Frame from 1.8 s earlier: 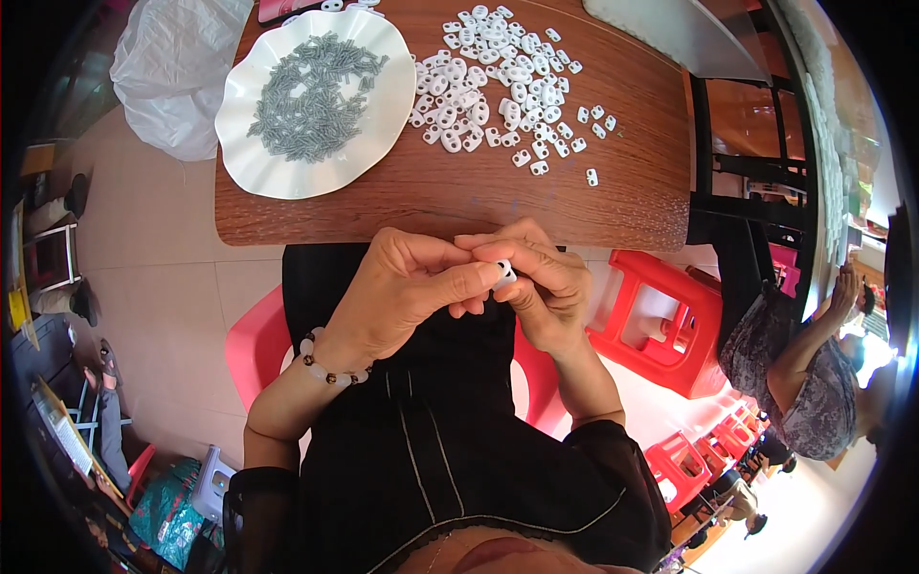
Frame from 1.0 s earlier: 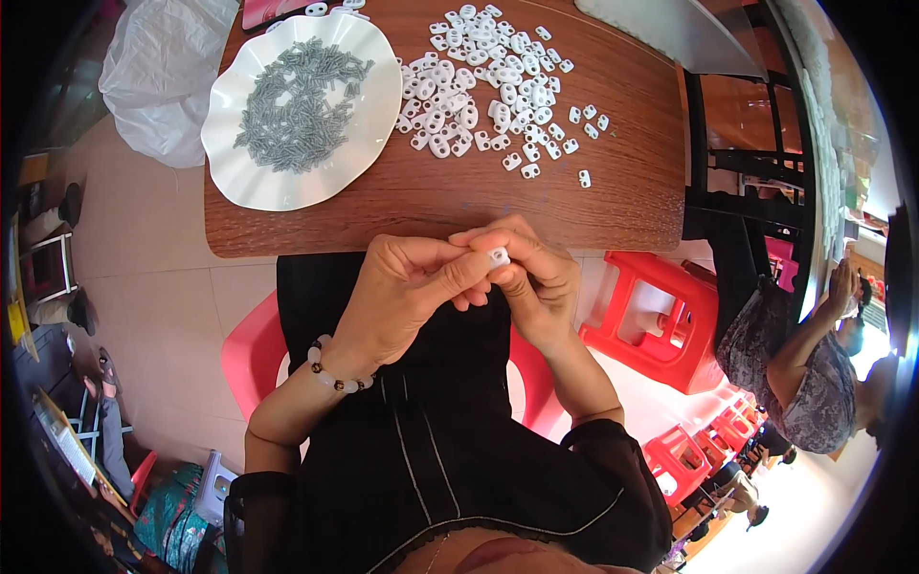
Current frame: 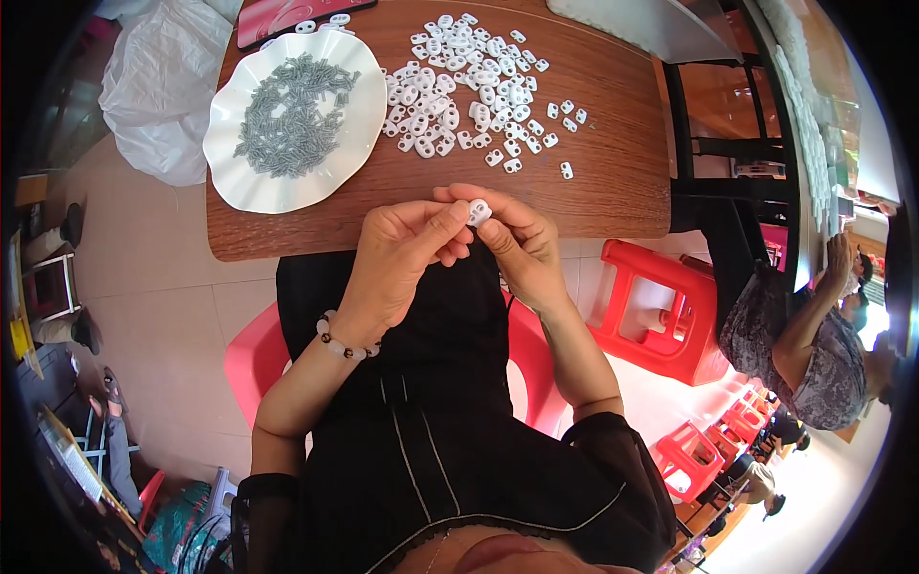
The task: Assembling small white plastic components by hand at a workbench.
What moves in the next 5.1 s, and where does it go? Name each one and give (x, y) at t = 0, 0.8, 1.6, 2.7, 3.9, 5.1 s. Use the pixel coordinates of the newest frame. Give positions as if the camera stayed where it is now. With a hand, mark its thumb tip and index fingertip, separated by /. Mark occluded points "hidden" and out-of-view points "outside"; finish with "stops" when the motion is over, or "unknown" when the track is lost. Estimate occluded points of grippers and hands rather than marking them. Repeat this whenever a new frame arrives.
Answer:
white two-hole plastic insert: hidden hidden hidden hidden (532, 84) (489, 196)
left hand: (459, 207)/(471, 224) (466, 217)/(477, 225) (460, 211)/(473, 222) (453, 207)/(469, 219) (449, 207)/(468, 215) (330, 111)/(320, 99)
right hand: (483, 221)/(456, 189) (481, 225)/(459, 203) (480, 231)/(456, 196) (585, 12)/(585, 8) (538, 94)/(543, 81) (491, 193)/(483, 183)

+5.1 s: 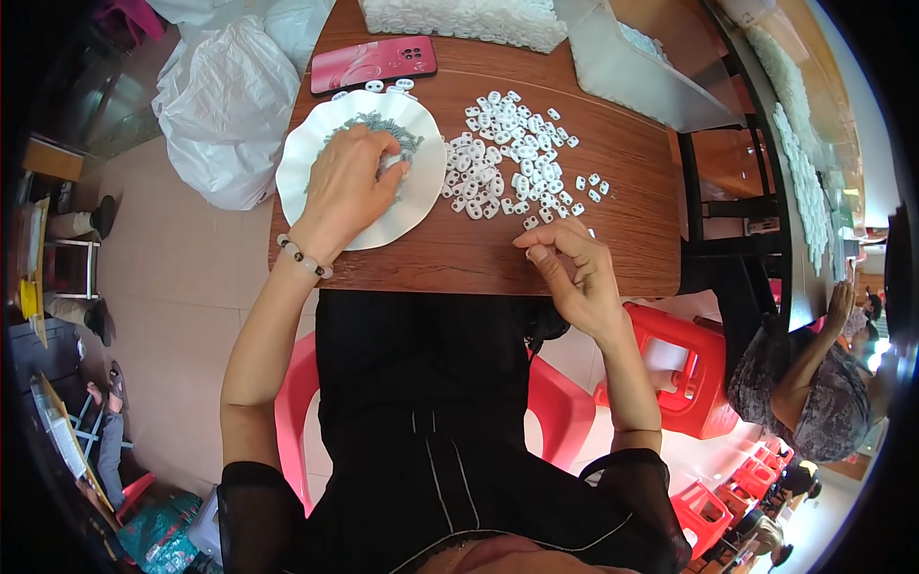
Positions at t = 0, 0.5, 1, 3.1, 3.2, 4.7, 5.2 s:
left hand: (398, 165)/(390, 152) (381, 160)/(374, 159) (345, 138)/(340, 159) (386, 167)/(389, 176) (384, 167)/(389, 176) (380, 163)/(392, 174) (387, 172)/(395, 170)
right hand: (532, 252)/(525, 243) (505, 240)/(506, 234) (423, 175)/(417, 167) (397, 173)/(398, 172) (397, 173)/(398, 172) (401, 175)/(406, 169) (410, 169)/(409, 159)

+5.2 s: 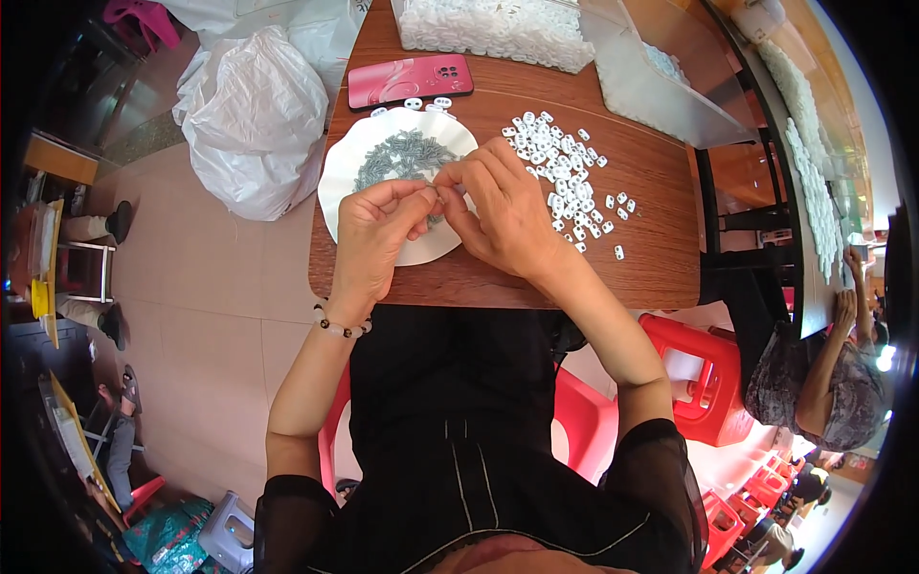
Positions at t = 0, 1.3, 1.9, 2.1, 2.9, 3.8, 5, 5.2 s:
white two-hole plastic insert: hidden (507, 237) (545, 255) (545, 259) (544, 279) (536, 284) stops
small metal spring: (434, 187) hidden hidden hidden (533, 280) (529, 284) (526, 274) (526, 275)
left hand: (429, 193)/(436, 190) (498, 244)/(501, 245) (521, 268)/(523, 266) (521, 272)/(524, 272) (523, 280)/(525, 280) (524, 285)/(524, 284) (517, 273)/(522, 277) (517, 275)/(520, 276)
right hand: (451, 190)/(453, 182) (517, 251)/(519, 235) (546, 255)/(541, 251) (553, 261)/(553, 267) (553, 281)/(546, 282) (544, 284)/(539, 290) (543, 276)/(536, 283) (541, 277)/(534, 284)

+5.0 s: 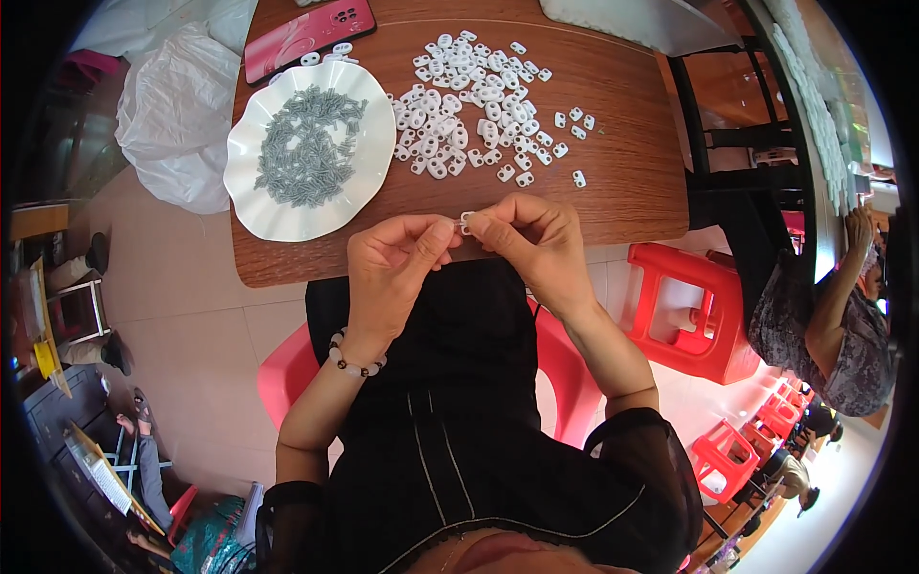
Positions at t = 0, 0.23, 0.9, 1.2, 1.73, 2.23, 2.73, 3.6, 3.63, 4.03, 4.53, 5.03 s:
white two-hole plastic insert: (467, 222) (465, 225) (471, 218) (494, 214) (533, 227) (536, 223) (524, 233) (516, 242) (518, 242) (499, 242) (486, 228) (500, 211)
small metal spring: (457, 222) (457, 224) (457, 218) (481, 212) (520, 225) (523, 220) (511, 233) (504, 241) (507, 241) (487, 241) hidden hidden
white oval plastic housing: hidden hidden hidden hidden (457, 134) (479, 146) (485, 218) (489, 237) (491, 236) hidden hidden hidden
left hand: (442, 223)/(454, 226) (445, 226)/(452, 225) (437, 217)/(454, 221) (436, 211)/(449, 207) (462, 146)/(452, 132) (479, 147)/(469, 148) (471, 217)/(481, 203) (470, 227)/(494, 224) (471, 225)/(496, 224) (460, 223)/(479, 231) (445, 222)/(446, 196) (403, 184)/(424, 171)
right hand: (477, 222)/(472, 230) (474, 224)/(470, 232) (479, 221)/(474, 225) (502, 214)/(497, 223) (542, 228)/(533, 237) (546, 222)/(538, 231) (538, 231)/(526, 237) (533, 237)/(521, 245) (534, 238)/(522, 247) (514, 245)/(503, 246) (497, 229)/(489, 233) (513, 210)/(503, 219)

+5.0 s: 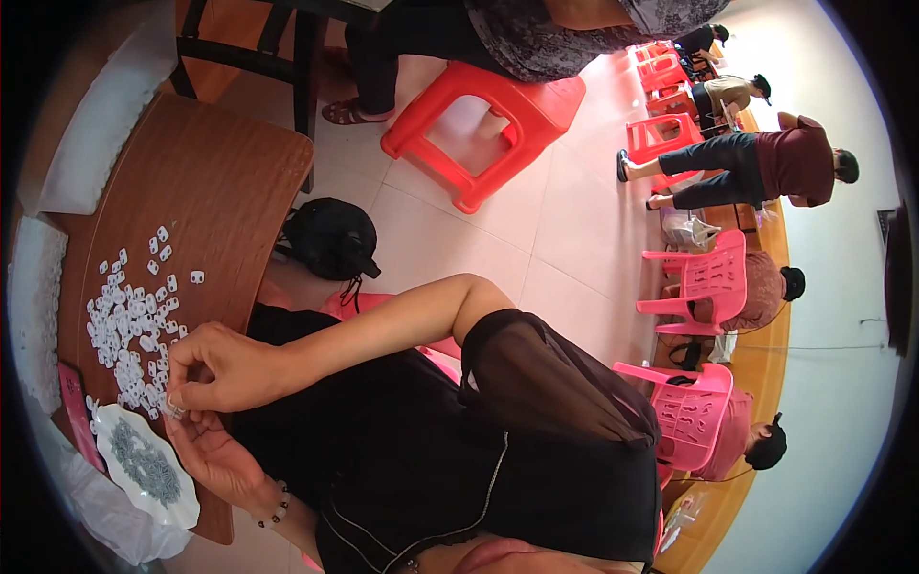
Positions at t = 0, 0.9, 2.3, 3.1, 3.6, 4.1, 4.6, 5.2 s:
white two-hole plastic insert: (177, 409) (196, 399) (199, 402) (200, 404) (201, 401) (205, 406) (205, 407) (208, 419)
left hand: (173, 427)/(171, 399) (197, 426)/(197, 406) (195, 426)/(197, 403) (199, 428)/(199, 410) (202, 427)/(200, 410) (204, 428)/(202, 408) (205, 428)/(202, 407) (212, 434)/(210, 414)
right hand: (176, 401)/(187, 402) (200, 393)/(200, 398) (199, 397)/(204, 399) (199, 399)/(204, 401) (201, 397)/(206, 400) (207, 402)/(209, 403) (206, 402)/(209, 405) (214, 421)/(203, 418)

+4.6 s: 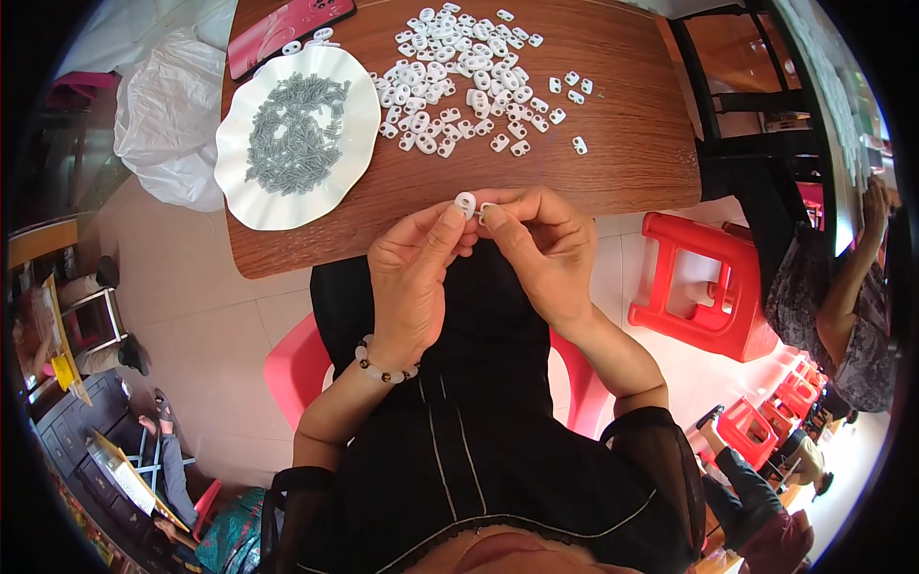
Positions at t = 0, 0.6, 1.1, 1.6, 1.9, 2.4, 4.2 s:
white two-hole plastic insert: (485, 212) (486, 225) (497, 254) (497, 253) (498, 252) (502, 258) (484, 224)
white oval plastic housing: (464, 205) (473, 221) (485, 245) (487, 246) (488, 245) (493, 252) (479, 222)
left hand: (450, 217)/(464, 202) (455, 231)/(469, 218) (472, 249)/(484, 246) (469, 253)/(484, 251) (471, 255)/(486, 249) (477, 261)/(490, 249) (456, 227)/(477, 222)
right hand: (496, 213)/(491, 216) (492, 235)/(480, 216) (498, 258)/(455, 228) (506, 258)/(457, 237) (507, 262)/(457, 239) (496, 270)/(460, 237) (494, 223)/(450, 201)

